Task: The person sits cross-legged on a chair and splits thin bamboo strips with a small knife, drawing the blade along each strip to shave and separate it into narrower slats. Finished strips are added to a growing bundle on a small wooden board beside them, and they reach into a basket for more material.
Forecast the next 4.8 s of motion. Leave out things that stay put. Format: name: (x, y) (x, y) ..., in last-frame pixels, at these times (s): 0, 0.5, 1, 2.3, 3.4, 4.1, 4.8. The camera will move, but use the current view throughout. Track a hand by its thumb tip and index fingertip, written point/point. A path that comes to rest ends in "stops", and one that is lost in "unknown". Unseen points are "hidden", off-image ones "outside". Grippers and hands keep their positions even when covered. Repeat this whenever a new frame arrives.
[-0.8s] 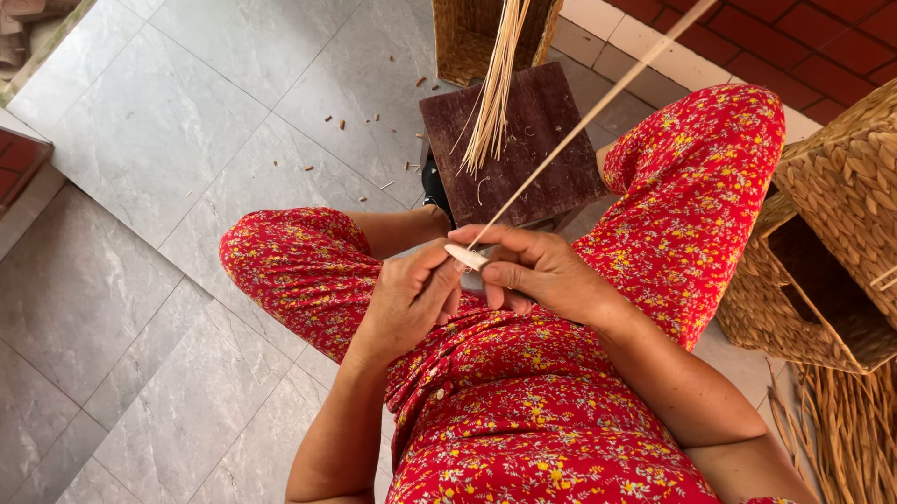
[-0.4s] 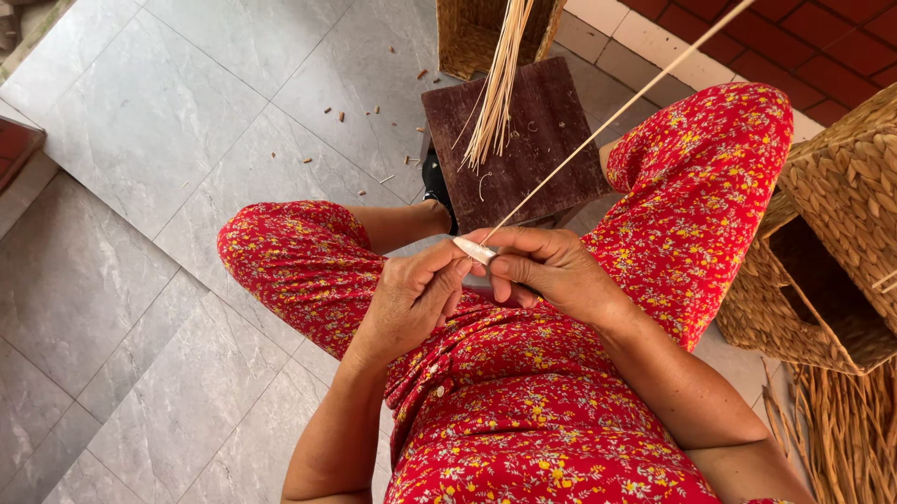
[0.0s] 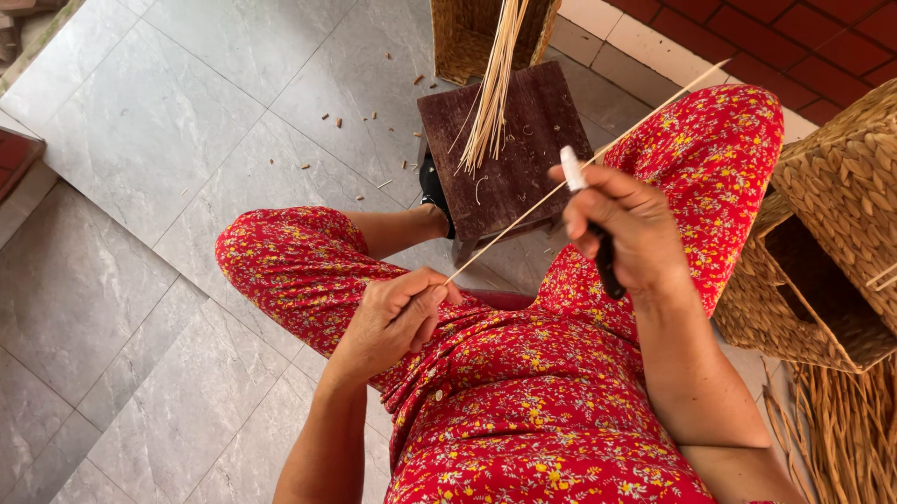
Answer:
small black-handled knife: (591, 221) (587, 238) (631, 202) (540, 247) (550, 239) (645, 208) (593, 230)
long thin bamboo strip: (572, 179) (561, 133) (527, 215) (472, 208) (501, 216) (512, 222) (491, 136)
left hand: (439, 287)/(450, 303) (435, 276)/(453, 288) (406, 305)/(420, 317) (422, 272)/(423, 245) (411, 282)/(413, 276) (391, 290)/(393, 281) (433, 251)/(437, 240)
right hand: (582, 196)/(561, 176) (576, 217)/(564, 173) (627, 170)/(611, 148) (525, 223)/(509, 188) (535, 216)/(515, 195) (641, 174)/(621, 153) (577, 211)/(580, 149)

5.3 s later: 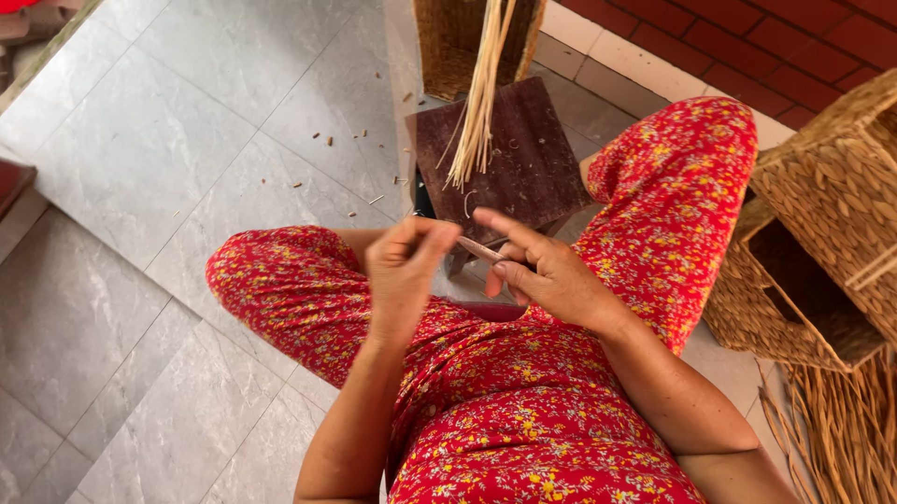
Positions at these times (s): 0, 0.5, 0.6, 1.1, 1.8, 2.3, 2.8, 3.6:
small black-handled knife: (502, 260) (476, 280) (486, 276) (828, 273) outside (628, 262) (525, 227) (533, 31)
long thin bamboo strip: (406, 119) (360, 168) (371, 167) hidden hidden hidden hidden hidden
left hand: (446, 230)/(450, 231) (405, 198)/(418, 208) (412, 188)/(425, 201) (249, 171)/(266, 174) (479, 269)/(485, 249) (464, 213)/(459, 204) (470, 120)/(468, 114) outside
right hand: (495, 269)/(480, 210) (447, 294)/(442, 284) (461, 292)/(455, 284) (790, 250)/(780, 241) outside (622, 233)/(599, 213) (527, 228)/(507, 212) (534, 33)/(517, 33)

